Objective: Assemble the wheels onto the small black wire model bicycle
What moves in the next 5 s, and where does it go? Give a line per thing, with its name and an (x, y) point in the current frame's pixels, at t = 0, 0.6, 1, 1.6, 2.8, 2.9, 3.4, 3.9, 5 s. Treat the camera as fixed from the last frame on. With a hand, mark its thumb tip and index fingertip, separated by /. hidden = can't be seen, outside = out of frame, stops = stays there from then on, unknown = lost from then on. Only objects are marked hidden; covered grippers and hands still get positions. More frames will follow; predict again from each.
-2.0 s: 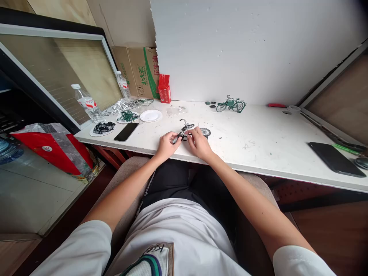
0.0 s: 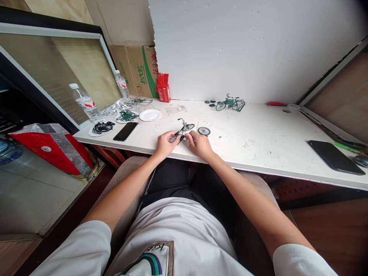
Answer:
small black screwdriver: hidden hidden hidden hidden (188, 135) (188, 135) hidden hidden (213, 123)
left hand: (181, 137)/(180, 137) (181, 139)/(181, 137) (180, 137)/(181, 135) (180, 136)/(180, 136) (181, 139)/(181, 138) (181, 138)/(180, 138) (182, 139)/(181, 137) (181, 139)/(181, 137) (177, 131)/(174, 129)
right hand: (187, 135)/(188, 140) (183, 138)/(186, 141) (186, 136)/(188, 141) (186, 137)/(187, 137) (185, 136)/(187, 133) (186, 136)/(187, 133) (186, 136)/(188, 138) (185, 137)/(188, 140) (214, 122)/(216, 126)

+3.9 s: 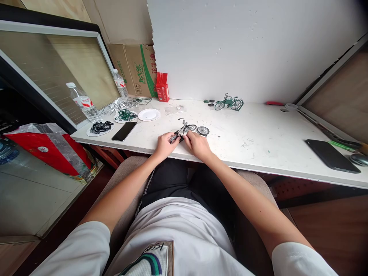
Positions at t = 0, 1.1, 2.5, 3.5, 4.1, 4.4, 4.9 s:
black wire model bicycle: (181, 132) (178, 125) (181, 128) (174, 125) stops
left hand: (180, 138)/(180, 137) (175, 131)/(173, 129) (177, 133)/(175, 131) (170, 127)/(168, 128) (174, 128)/(171, 129) stops
right hand: (184, 136)/(187, 140) (213, 121)/(215, 125) (210, 124)/(209, 128) (213, 131)/(212, 132) (214, 124)/(209, 126) (206, 130)/(210, 132) (210, 130)/(212, 133)

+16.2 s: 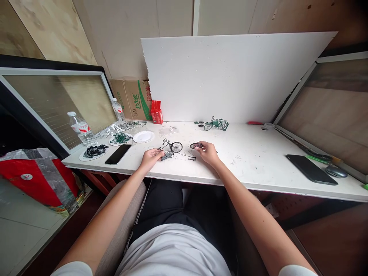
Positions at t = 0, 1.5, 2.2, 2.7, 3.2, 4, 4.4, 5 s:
black wire model bicycle: (168, 149) (168, 148) (172, 150) (171, 150) (176, 153) (174, 153) (170, 148) (174, 152)
loose black spoked wheel: (195, 146) (191, 156) (188, 163) (185, 166) (185, 164) (186, 165) (183, 166) (186, 164)
left hand: (165, 152)/(163, 152) (170, 156)/(168, 151) (171, 159)/(171, 151) (172, 156)/(169, 154) (171, 157)/(171, 156) (172, 157)/(172, 155) (171, 154)/(168, 152) (175, 158)/(173, 155)
right hand: (195, 147)/(193, 147) (188, 147)/(188, 158) (180, 156)/(180, 159) (179, 161)/(179, 162) (179, 157)/(180, 158) (179, 156)/(180, 157) (177, 160)/(178, 153) (180, 152)/(182, 157)

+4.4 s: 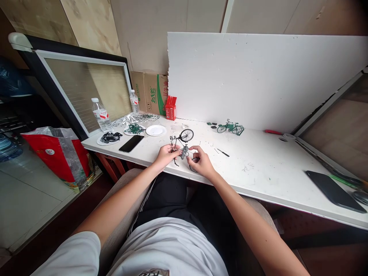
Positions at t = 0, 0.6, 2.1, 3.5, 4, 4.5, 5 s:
black wire model bicycle: (182, 145) (186, 149) (183, 148) (188, 151) stops
right hand: (189, 157)/(190, 151) (193, 150)/(194, 155) (189, 158)/(189, 160) (188, 156)/(190, 153) (188, 157)/(189, 155) (188, 158)/(186, 155) (188, 158)/(186, 156)

